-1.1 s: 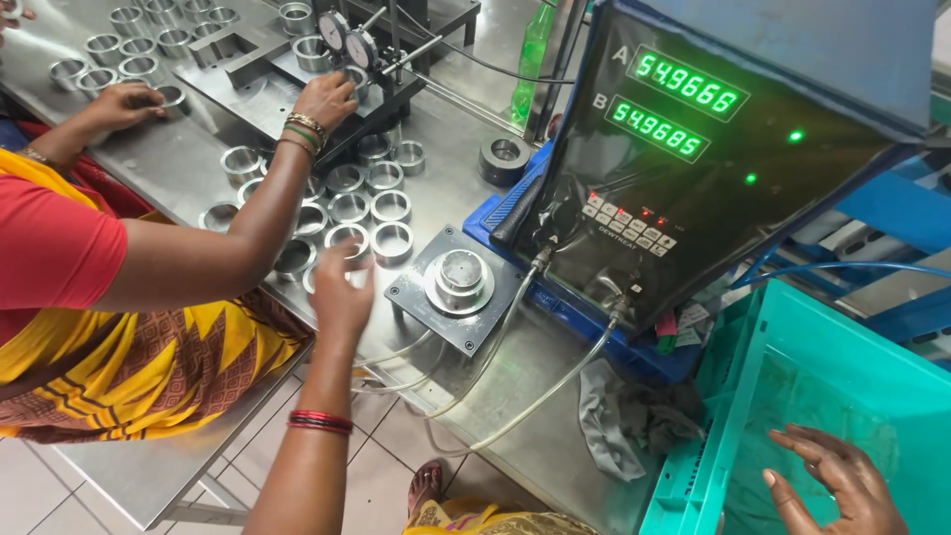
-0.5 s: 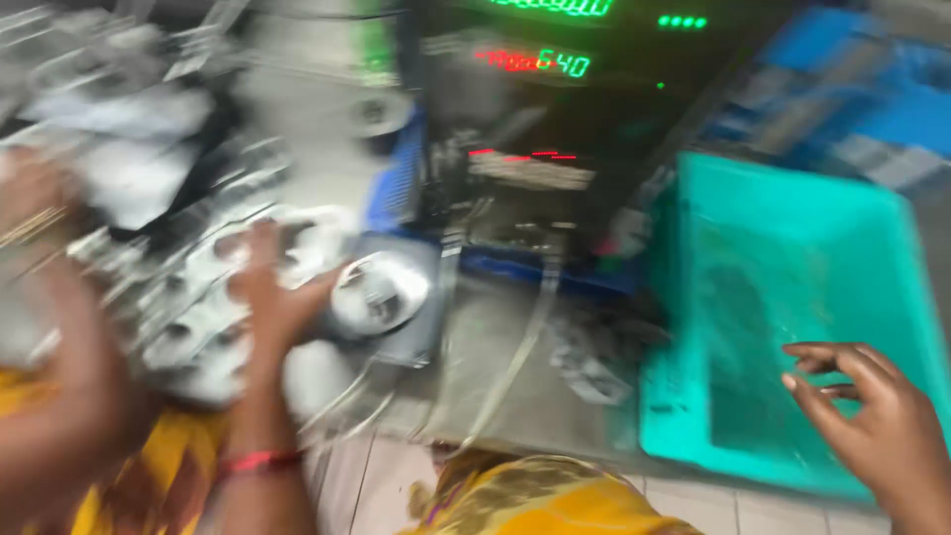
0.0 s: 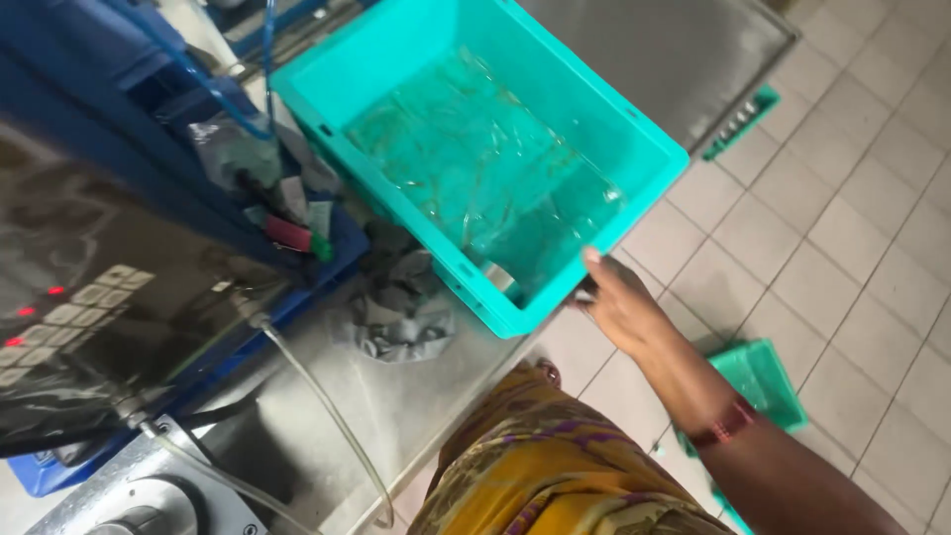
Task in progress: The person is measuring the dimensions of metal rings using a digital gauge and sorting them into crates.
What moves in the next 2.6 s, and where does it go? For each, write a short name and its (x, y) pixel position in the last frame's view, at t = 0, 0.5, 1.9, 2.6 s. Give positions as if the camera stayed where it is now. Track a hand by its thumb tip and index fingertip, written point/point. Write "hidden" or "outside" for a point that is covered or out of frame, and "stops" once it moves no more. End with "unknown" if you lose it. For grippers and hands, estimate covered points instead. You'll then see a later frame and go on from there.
shiny metal ring: (131, 525) (131, 525) outside hidden
right hand: (599, 249)/(573, 250) (508, 265)/(521, 252) outside (449, 279)/(437, 251)

